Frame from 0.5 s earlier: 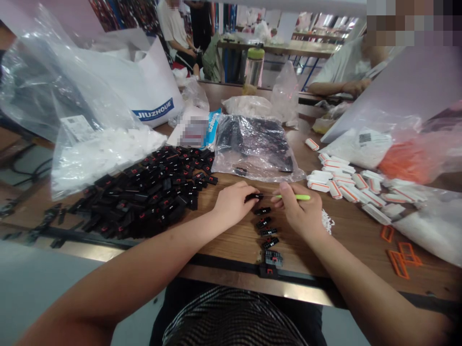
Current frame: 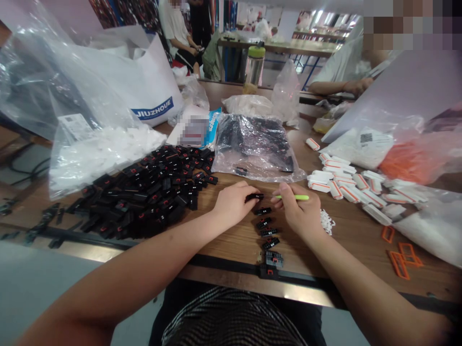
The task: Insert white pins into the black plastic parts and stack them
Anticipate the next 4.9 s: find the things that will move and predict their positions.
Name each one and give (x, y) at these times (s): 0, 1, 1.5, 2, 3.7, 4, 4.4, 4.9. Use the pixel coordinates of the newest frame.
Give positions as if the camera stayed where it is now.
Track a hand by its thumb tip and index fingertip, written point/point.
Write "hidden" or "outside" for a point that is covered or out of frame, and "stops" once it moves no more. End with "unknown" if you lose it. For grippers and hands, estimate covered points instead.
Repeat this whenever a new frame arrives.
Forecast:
green-handled pick tool: (294, 197) (330, 187) (330, 185) (325, 187) hidden (326, 188) stops
bunch of black plastic parts: (269, 234) (269, 234) (270, 244) (270, 227) (188, 205) (183, 224) (174, 207) (178, 209)
left hand: (256, 200)/(260, 195) (258, 201)/(259, 198) (302, 293)/(293, 232) (288, 259)/(288, 234) (189, 187)/(196, 186) (209, 250)/(212, 221) (203, 219)/(205, 212) (176, 191)/(181, 186)
right hand: (281, 184)/(274, 196) (318, 171)/(306, 184) (321, 172)/(309, 183) (315, 173)/(306, 184) unknown

